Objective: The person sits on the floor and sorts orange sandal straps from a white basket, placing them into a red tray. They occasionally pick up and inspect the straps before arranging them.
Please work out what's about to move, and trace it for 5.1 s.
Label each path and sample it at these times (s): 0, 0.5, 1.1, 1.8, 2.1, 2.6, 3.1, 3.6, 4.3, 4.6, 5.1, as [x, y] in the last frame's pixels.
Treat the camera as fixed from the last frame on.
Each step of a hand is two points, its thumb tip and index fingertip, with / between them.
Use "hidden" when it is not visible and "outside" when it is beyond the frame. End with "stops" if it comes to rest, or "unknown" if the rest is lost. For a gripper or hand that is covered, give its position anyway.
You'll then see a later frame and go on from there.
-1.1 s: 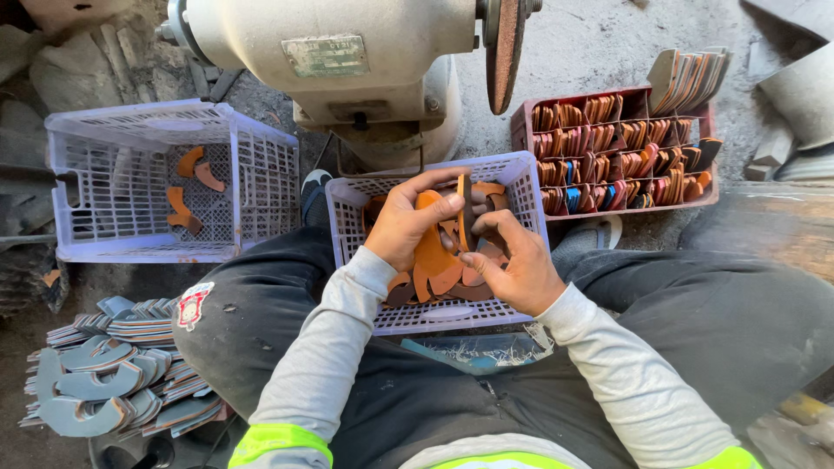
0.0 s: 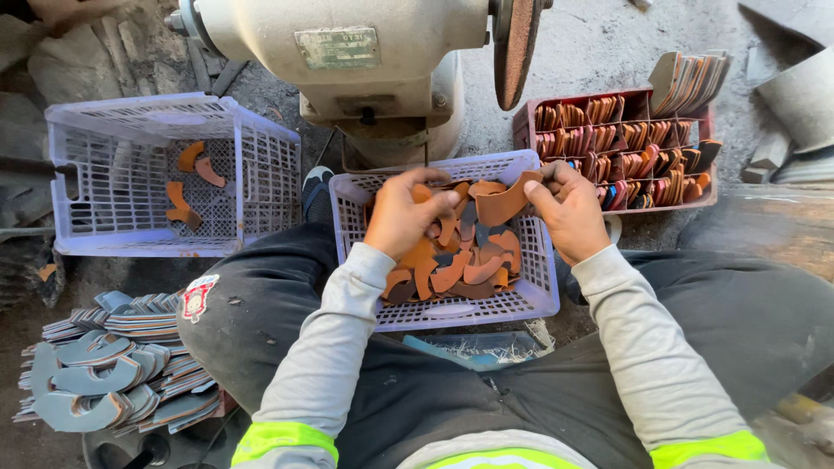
small stack of curved orange straps: [506, 202] [519, 202] [559, 196] [541, 205] [525, 201] [535, 198] [503, 178] [423, 188] [403, 188] [399, 185] [390, 184]
curved orange sandal strap: [422, 224] [469, 246] [499, 243] [480, 211] [499, 228] [498, 221] [467, 199] [393, 212] [376, 212] [373, 212] [364, 209]
left hand: [457, 198]/[452, 181] [501, 215]/[504, 222] [535, 215]/[535, 215] [513, 203]/[508, 189] [531, 233]/[518, 202] [535, 228]/[525, 197] [501, 203]/[503, 188] [423, 216]/[416, 187] [403, 214]/[398, 186] [401, 211]/[392, 182] [391, 209]/[382, 180]
right hand: [530, 186]/[530, 182] [529, 196]/[531, 183] [583, 186]/[581, 177] [548, 197]/[551, 190] [523, 214]/[524, 207] [538, 208]/[536, 192] [557, 190]/[551, 182] [500, 229]/[499, 223] [485, 234]/[490, 207] [459, 269]/[458, 224] [488, 250]/[498, 235]

